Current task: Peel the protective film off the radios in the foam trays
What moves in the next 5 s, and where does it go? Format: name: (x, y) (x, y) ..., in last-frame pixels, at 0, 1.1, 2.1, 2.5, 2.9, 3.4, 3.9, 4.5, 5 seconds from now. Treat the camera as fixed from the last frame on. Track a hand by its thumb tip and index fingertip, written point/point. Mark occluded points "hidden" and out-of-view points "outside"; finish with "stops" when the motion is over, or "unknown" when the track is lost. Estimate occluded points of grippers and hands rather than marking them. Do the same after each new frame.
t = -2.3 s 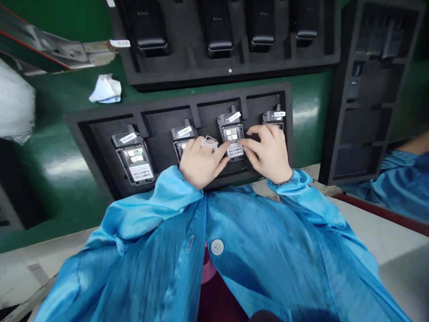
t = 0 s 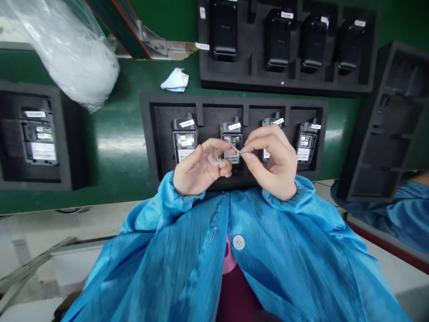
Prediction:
bunch of translucent rectangular gaskets: (214, 158) (208, 149) (208, 141) (210, 144) (208, 143) (196, 165) (168, 175) (101, 160) (154, 156)
translucent rectangular gasket: (233, 151) (232, 142) stops
translucent rectangular gasket: hidden hidden hidden hidden hidden hidden (184, 166) (177, 153) (185, 142)
left hand: (204, 143)/(224, 150) (226, 161)/(227, 149) (230, 156)/(226, 139) (230, 157)/(228, 141) (229, 156)/(227, 140) (165, 155)/(177, 184) (144, 160)/(189, 166) (107, 159)/(151, 161) (181, 166)/(181, 148)
right hand: (247, 154)/(244, 155) (242, 137)/(240, 139) (242, 155)/(239, 139) (236, 160)/(237, 139) (237, 158)/(237, 139) (206, 164)/(201, 159) (190, 166)/(190, 164) (181, 150)/(187, 151) (190, 136)/(197, 136)

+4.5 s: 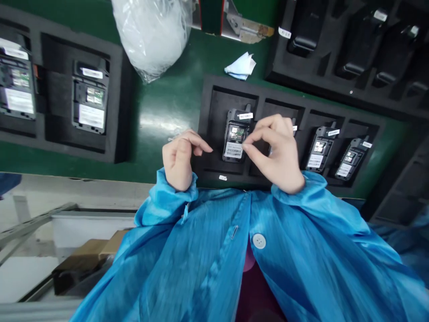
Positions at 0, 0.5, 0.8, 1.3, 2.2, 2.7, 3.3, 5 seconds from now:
black foam tray of four radios: (298, 143) (298, 143) (298, 143) (298, 143) (298, 143) (298, 143) (284, 152) (401, 42)
bunch of translucent rectangular gaskets: (174, 139) (204, 142) (207, 141) (208, 143) (208, 140) (189, 139) hidden hidden
translucent rectangular gasket: (238, 145) (236, 136) (235, 137) (235, 136) (341, 4) stops
left hand: (186, 140)/(212, 149) (230, 158)/(230, 140) (232, 157)/(232, 139) (234, 159)/(233, 141) (231, 154)/(231, 137) (204, 145)/(192, 136) (203, 149)/(187, 152) outside
right hand: (245, 144)/(247, 145) (247, 129)/(249, 130) (246, 128)/(248, 128) (250, 153)/(242, 143) (248, 160)/(244, 144) (345, 161)/(366, 144) (352, 177)/(347, 175) (228, 114)/(219, 103)

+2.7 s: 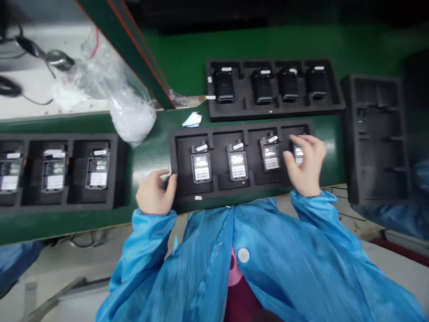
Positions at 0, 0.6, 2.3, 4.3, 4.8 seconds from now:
black foam tray of four radios: (247, 162) (247, 163) (281, 80) stops
black foam tray of four radios: (30, 173) (30, 173) (30, 173) (218, 177) (242, 157)
left hand: (177, 176)/(169, 172) (178, 180)/(168, 186) outside unknown
right hand: (285, 156)/(292, 140) (315, 166)/(314, 166) (180, 151)/(174, 147) (322, 136)/(297, 154) (318, 92)/(313, 82)

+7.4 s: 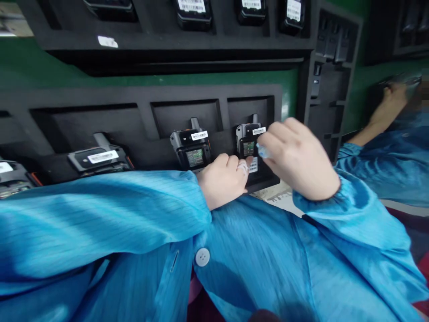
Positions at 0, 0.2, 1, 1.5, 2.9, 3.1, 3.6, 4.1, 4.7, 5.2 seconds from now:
small light blue cloth: (263, 151) (287, 142) (207, 164) (220, 158) (142, 182) (148, 179) (108, 169) (53, 195) (66, 192) outside
bunch of translucent rectangular gaskets: (243, 168) (243, 174) (200, 192) (201, 192) (118, 226) (122, 223) (101, 256) (18, 261) (31, 255) (31, 251)
left hand: (244, 185)/(250, 158) (240, 191)/(248, 168) (199, 199)/(205, 181) (201, 199)/(207, 179) (118, 225)/(128, 201) (122, 225)/(130, 200) (107, 248)/(113, 226) (44, 259)/(29, 238) (50, 259)/(31, 235) (57, 252)/(36, 232)
right hand: (268, 146)/(267, 150) (280, 143)/(280, 139) (199, 160)/(204, 164) (213, 158)/(214, 159) (104, 188)/(117, 184) (112, 187)/(121, 184) (66, 197)/(40, 197) outside outside/(18, 211) outside

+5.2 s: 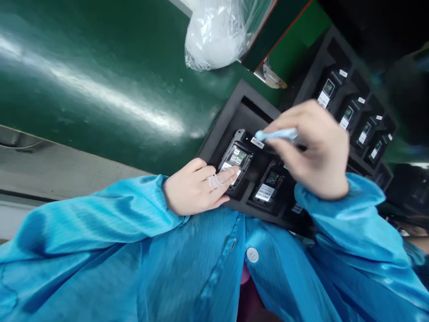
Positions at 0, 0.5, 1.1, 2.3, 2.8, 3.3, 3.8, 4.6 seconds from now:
small light blue cloth: (278, 135) (253, 89) stops
bunch of translucent rectangular gaskets: (215, 182) (256, 176) (312, 203) (198, 148) (205, 151) (205, 152) (203, 151) (212, 141)
translucent rectangular gasket: hidden hidden (327, 205) (240, 157) (241, 157) stops
left hand: (226, 192)/(234, 176) (288, 243)/(230, 234) (352, 260)/(262, 246) (222, 193)/(227, 163) (224, 195)/(233, 162) (225, 192)/(234, 161) (224, 191)/(232, 159) (229, 185)/(239, 149)
right hand: (268, 136)/(263, 135) (287, 75)/(290, 51) (303, 195)/(300, 198) (252, 156)/(250, 159) (252, 158)/(251, 162) (255, 161)/(256, 156) (251, 181)/(247, 170) (253, 178)/(247, 171)

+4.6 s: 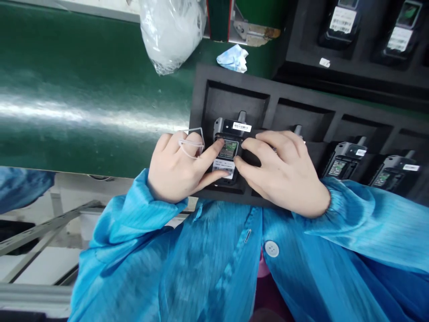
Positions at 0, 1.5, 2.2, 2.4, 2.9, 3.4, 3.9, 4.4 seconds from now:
bunch of translucent rectangular gaskets: (192, 142) (275, 194) (245, 146) (248, 159) (251, 164) (254, 163) (252, 166) (252, 166)
translucent rectangular gasket: (229, 148) (261, 166) hidden hidden hidden hidden hidden hidden
translucent rectangular gasket: hidden (278, 192) (281, 158) (283, 158) (289, 164) (283, 161) stops
left hand: (226, 181)/(224, 140) (264, 206)/(244, 219) (274, 185)/(273, 171) (270, 193)/(275, 166) (271, 197)/(281, 164) (270, 192)/(280, 162) (269, 194)/(278, 165) (270, 197)/(280, 166)
right hand: (247, 169)/(239, 162) (285, 190)/(280, 189) (298, 155)/(296, 156) (302, 156)/(297, 157) (303, 160)/(301, 160) (299, 159)/(294, 160) (300, 154)/(294, 155) (310, 159)/(301, 155)

